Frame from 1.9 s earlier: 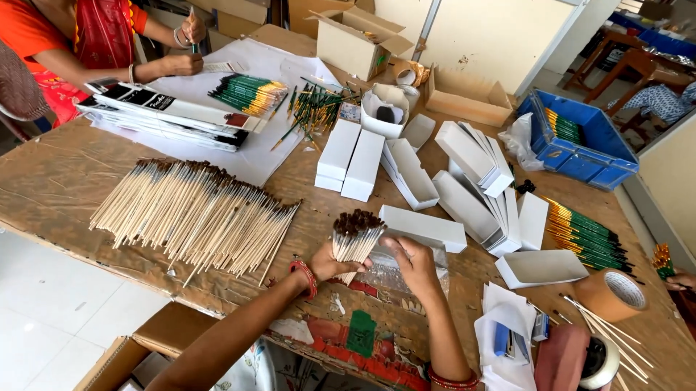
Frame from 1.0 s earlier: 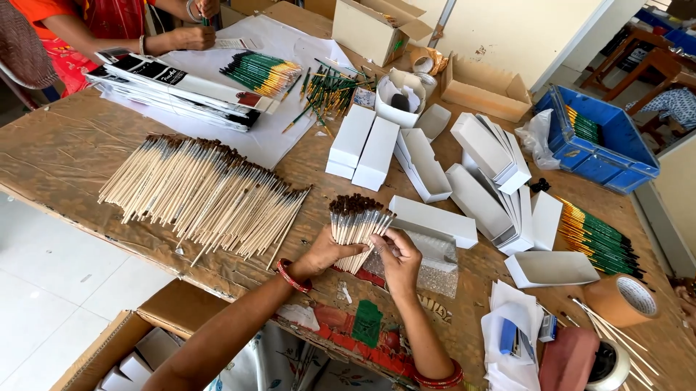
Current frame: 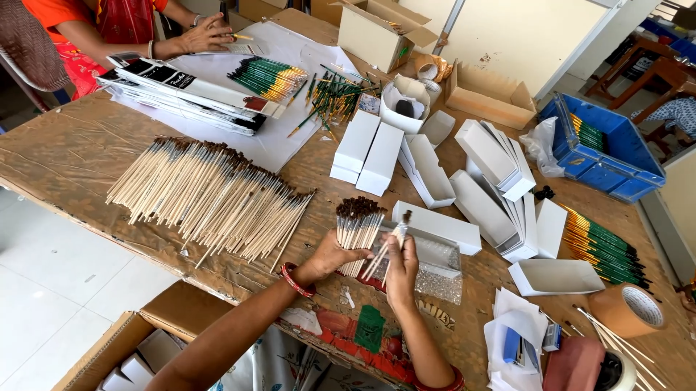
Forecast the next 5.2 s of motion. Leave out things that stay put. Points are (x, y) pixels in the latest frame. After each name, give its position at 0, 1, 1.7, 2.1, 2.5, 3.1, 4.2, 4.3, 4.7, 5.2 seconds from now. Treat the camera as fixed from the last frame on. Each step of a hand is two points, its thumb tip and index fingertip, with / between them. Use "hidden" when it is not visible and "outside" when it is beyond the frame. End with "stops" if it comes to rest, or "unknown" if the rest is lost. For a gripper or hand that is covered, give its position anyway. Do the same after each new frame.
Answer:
bundle of wooden paintbrushes: (357, 231) (359, 234) (346, 232) (363, 237) (368, 244) (368, 239) (360, 235) stops
small bunch of wooden paintbrushes: (393, 241) (391, 243) (384, 284) (418, 241) (396, 242) (423, 257) stops
right hand: (390, 240)/(387, 234) (384, 244)/(382, 237) (379, 283)/(374, 272) (436, 261)/(431, 245) (422, 255)/(414, 249) (421, 247)/(415, 237) (387, 239)/(384, 232) (385, 239)/(382, 233) (382, 241)/(382, 231) (391, 241)/(389, 233)

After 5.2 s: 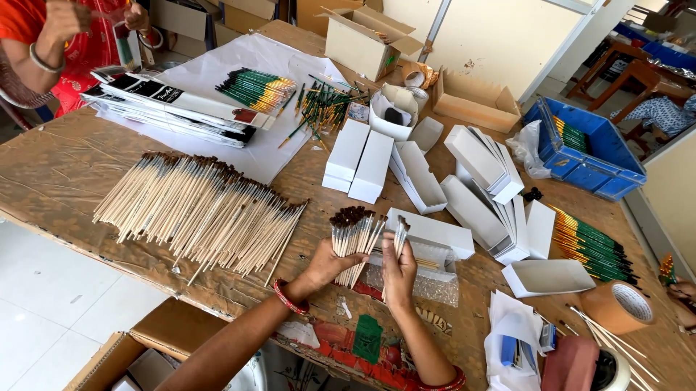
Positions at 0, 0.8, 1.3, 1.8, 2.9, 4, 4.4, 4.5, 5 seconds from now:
bundle of wooden paintbrushes: (352, 240) (347, 241) (341, 227) (349, 234) (374, 245) (346, 239) stops
small bunch of wooden paintbrushes: (398, 241) (394, 245) (357, 280) (398, 276) hidden (420, 261) stops
left hand: (364, 258)/(364, 250) (362, 257)/(363, 250) (355, 251)/(358, 247) (361, 250)/(364, 245) (377, 265)/(381, 257) (357, 262)/(357, 252) stops
right hand: (385, 246)/(382, 238) (374, 249)/(374, 242) (366, 278)/(356, 269) (384, 280)/(376, 276) (400, 247)/(401, 227) (356, 230)/(358, 228) stops

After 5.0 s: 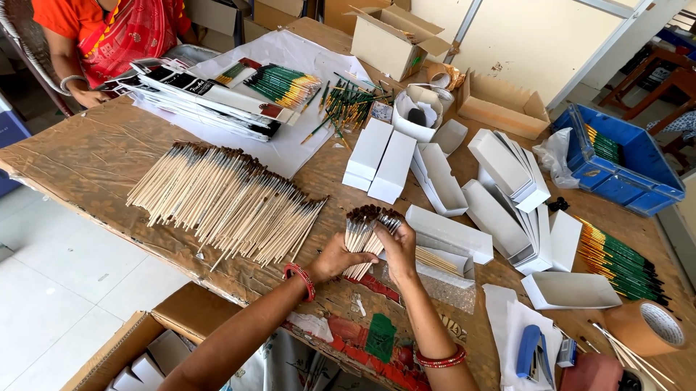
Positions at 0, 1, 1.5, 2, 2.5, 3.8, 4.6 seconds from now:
right hand: (377, 227)/(378, 222) (377, 224)/(374, 224) (381, 226)/(377, 224) (382, 226)/(380, 223) (498, 200)/(505, 185) (394, 241)/(392, 230) (418, 233)/(416, 227)

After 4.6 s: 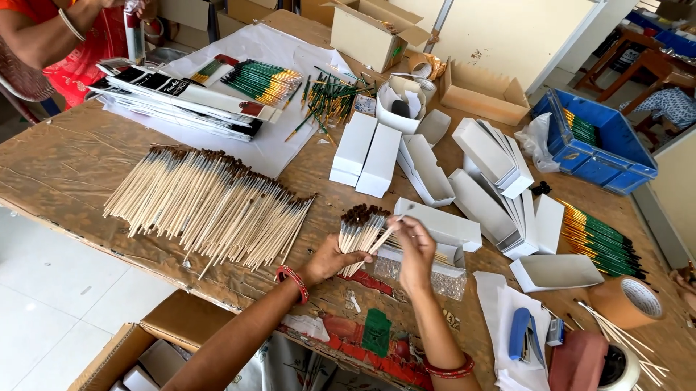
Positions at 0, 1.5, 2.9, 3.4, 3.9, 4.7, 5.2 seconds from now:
right hand: (402, 225)/(400, 218) (379, 226)/(380, 223) (387, 229)/(387, 217) (398, 217)/(394, 209) (396, 218)/(393, 213) (406, 195)/(413, 194) (382, 228)/(377, 221)

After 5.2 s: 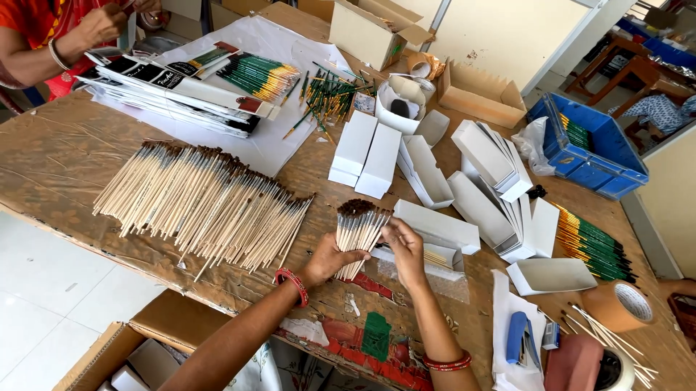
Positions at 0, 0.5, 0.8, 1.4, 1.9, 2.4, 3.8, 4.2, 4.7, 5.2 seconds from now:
right hand: (384, 230)/(379, 222) (381, 239)/(378, 228) (391, 235)/(387, 227) (376, 241)/(372, 235) (371, 243)/(372, 230) (376, 243)/(374, 234) (370, 245)/(368, 238) (372, 245)/(370, 238) (373, 245)/(374, 233) (374, 242)/(377, 234)

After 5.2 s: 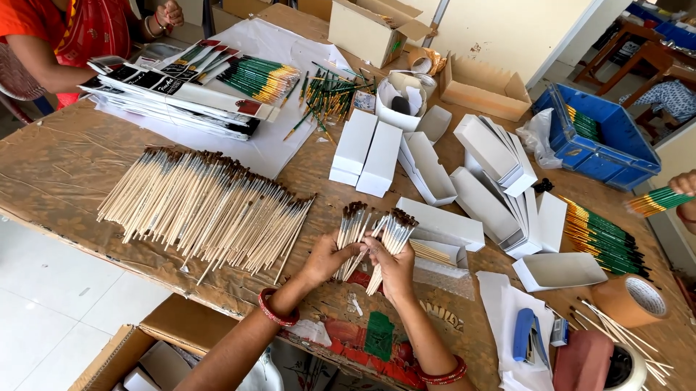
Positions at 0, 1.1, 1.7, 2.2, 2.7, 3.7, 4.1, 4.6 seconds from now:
bundle of wooden paintbrushes: (352, 232) (350, 232) (353, 231) (340, 224) (348, 234) (345, 236) (344, 232) (349, 238)
bunch of wooden paintbrushes: (393, 240) (398, 241) (396, 242) (374, 249) (401, 240) (384, 247) (386, 239) (386, 241)
left hand: (361, 246)/(362, 241) (361, 245)/(362, 234) (357, 241)/(360, 235) (347, 230)/(352, 227) (358, 244)/(365, 240) (360, 239)/(370, 230) (358, 237)/(367, 220) (360, 238)/(372, 229)
right hand: (374, 239)/(377, 231) (377, 238)/(378, 229) (376, 239)/(379, 226) (356, 259)/(355, 251) (373, 245)/(375, 235) (361, 250)/(364, 235) (368, 247)/(369, 233) (361, 248)/(364, 237)

